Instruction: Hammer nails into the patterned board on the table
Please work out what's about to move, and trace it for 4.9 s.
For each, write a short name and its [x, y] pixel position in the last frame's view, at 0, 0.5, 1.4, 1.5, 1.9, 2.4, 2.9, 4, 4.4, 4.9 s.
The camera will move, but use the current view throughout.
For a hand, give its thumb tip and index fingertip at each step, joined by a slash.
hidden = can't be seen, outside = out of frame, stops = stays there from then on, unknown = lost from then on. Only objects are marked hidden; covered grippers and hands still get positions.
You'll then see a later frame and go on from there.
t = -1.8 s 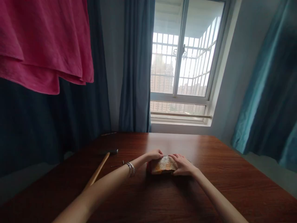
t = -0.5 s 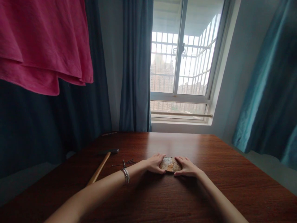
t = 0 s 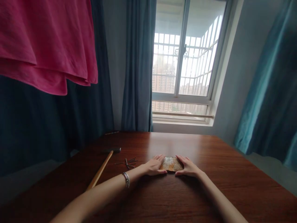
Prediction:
metal nail: [118, 164] hidden hidden hidden hidden hidden hidden [164, 160] stops
left hand: [167, 174]/[166, 156] [143, 154]/[144, 151] [122, 160]/[117, 163] [122, 161]/[118, 162] [118, 165]/[118, 162] [120, 166]/[119, 166] [135, 157]/[134, 159] [164, 159]/[165, 160] stops
right hand: [177, 176]/[176, 155] [179, 174]/[175, 160] [180, 198]/[174, 196] [180, 198]/[174, 196] [176, 194]/[171, 193] [79, 196]/[79, 187] [75, 208]/[81, 197] [122, 191]/[119, 192] stops

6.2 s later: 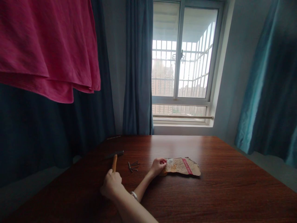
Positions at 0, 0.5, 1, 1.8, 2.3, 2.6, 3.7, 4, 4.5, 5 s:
wooden-handled hammer: [114, 167] [120, 160] [166, 157] [183, 165] [179, 166] [176, 164] [175, 162] stops
right hand: [103, 191]/[111, 172] [115, 170]/[122, 161] [166, 170]/[165, 176] [185, 188]/[187, 191] [182, 179]/[182, 180] [180, 177]/[179, 173] [179, 174]/[179, 169] stops

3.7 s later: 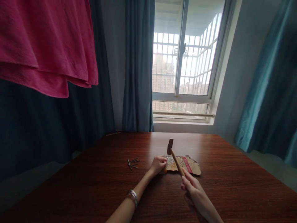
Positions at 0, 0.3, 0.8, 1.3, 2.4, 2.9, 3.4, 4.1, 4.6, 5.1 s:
wooden-handled hammer: [177, 163] [175, 163] [176, 164] [176, 162] [183, 164] [187, 168] [178, 168] [177, 163] stops
right hand: [180, 175]/[180, 168] [179, 176]/[179, 170] [180, 175]/[179, 169] [180, 176]/[179, 169] [186, 180]/[186, 175] [189, 182]/[182, 186] [181, 188]/[180, 173] [180, 178]/[179, 165] [181, 180]/[177, 166] [181, 180]/[178, 164]

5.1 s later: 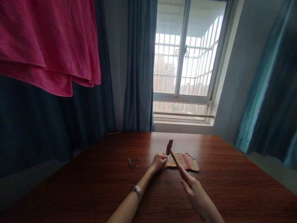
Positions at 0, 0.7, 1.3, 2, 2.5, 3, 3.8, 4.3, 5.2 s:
right hand: [182, 179]/[178, 164] [181, 181]/[178, 165] [182, 179]/[178, 165] [180, 179]/[178, 165] [182, 180]/[180, 167] [182, 180]/[181, 168] [181, 178]/[179, 165] [179, 179]/[178, 165] [186, 176]/[187, 166]

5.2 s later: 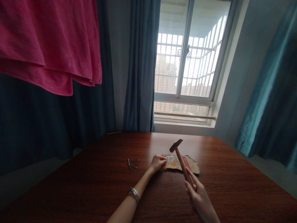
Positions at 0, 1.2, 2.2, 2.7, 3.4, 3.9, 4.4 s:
wooden-handled hammer: [182, 164] [212, 179] [213, 180] [213, 179] [213, 179] [213, 180] [214, 183]
metal nail: [129, 164] [129, 164] [129, 164] [129, 164] [129, 161] [129, 154] [153, 154]
left hand: [166, 160]/[167, 160] [166, 172]/[164, 152] [160, 162]/[160, 152] [128, 161]/[127, 161] [129, 161]/[128, 159] [131, 151]/[130, 155] [152, 153]/[152, 154]
right hand: [186, 180]/[187, 170] [215, 192]/[215, 192] [218, 194]/[220, 192] [219, 194]/[221, 191] [219, 193]/[220, 192] [218, 193]/[219, 192] [194, 179]/[190, 174]

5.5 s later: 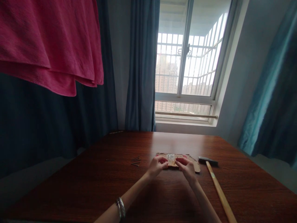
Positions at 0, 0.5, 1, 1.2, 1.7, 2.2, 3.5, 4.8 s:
wooden-handled hammer: [215, 181] [215, 181] [215, 181] [215, 181] [215, 181] [215, 181] hidden [180, 159]
left hand: [168, 163]/[168, 163] [164, 158]/[166, 154] [166, 158]/[168, 155] [168, 159]/[168, 156] [169, 158]/[169, 159] stops
right hand: [176, 160]/[174, 160] [171, 153]/[170, 154] [171, 155]/[168, 156] [171, 155]/[168, 156] [170, 155]/[168, 156] [190, 153]/[188, 150] unknown

